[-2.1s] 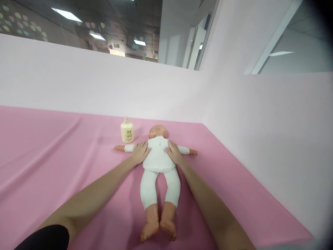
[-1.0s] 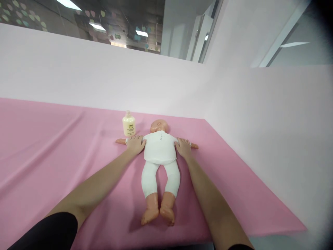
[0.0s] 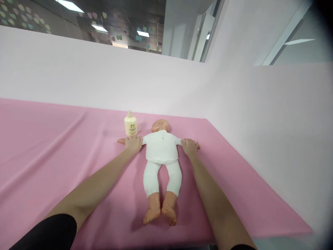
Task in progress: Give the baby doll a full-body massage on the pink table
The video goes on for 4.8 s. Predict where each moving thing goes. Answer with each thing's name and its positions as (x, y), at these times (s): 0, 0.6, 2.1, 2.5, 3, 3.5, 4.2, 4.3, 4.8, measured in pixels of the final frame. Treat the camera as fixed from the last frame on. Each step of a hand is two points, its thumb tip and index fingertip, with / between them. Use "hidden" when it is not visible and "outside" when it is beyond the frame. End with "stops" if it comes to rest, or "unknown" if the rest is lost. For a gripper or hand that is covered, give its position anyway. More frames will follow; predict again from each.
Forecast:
left hand: (140, 140)/(139, 140) (145, 141)/(144, 140) (152, 143)/(150, 136) (152, 144)/(150, 136) (152, 144)/(149, 136) (152, 144)/(150, 136) (153, 143)/(151, 137) (154, 144)/(152, 138) (160, 150)/(160, 145)
right hand: (183, 140)/(184, 141) (175, 140)/(176, 137) unknown

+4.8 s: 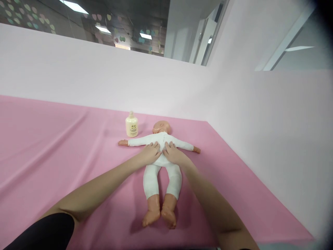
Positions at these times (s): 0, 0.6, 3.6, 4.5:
left hand: (161, 152)/(160, 147) (162, 160)/(163, 158) (160, 152)/(161, 154) (161, 151)/(161, 152)
right hand: (164, 151)/(164, 145) (162, 157)/(162, 156) unknown

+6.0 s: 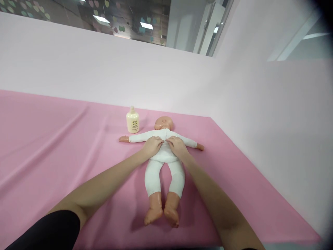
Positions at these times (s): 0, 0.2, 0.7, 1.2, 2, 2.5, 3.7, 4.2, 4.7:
right hand: (170, 141)/(165, 141) (170, 141)/(165, 141) (169, 139)/(167, 137) (169, 138)/(167, 138) (170, 137)/(167, 135) (171, 140)/(167, 135) (170, 143)/(170, 141) unknown

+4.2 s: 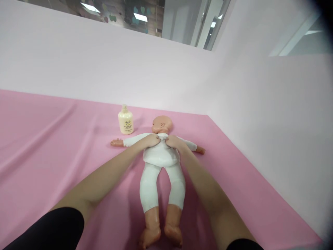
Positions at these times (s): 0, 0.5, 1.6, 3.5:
left hand: (159, 140)/(157, 144) (160, 139)/(158, 144) (155, 156)/(159, 150) (155, 141)/(154, 142)

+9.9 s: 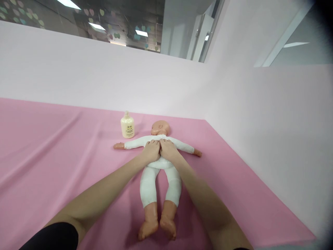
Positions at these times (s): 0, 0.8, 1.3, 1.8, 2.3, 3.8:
right hand: (162, 147)/(161, 145) (161, 145)/(160, 142) (161, 145)/(160, 142) (161, 145)/(160, 141) (161, 144)/(160, 137) (164, 142)/(165, 141)

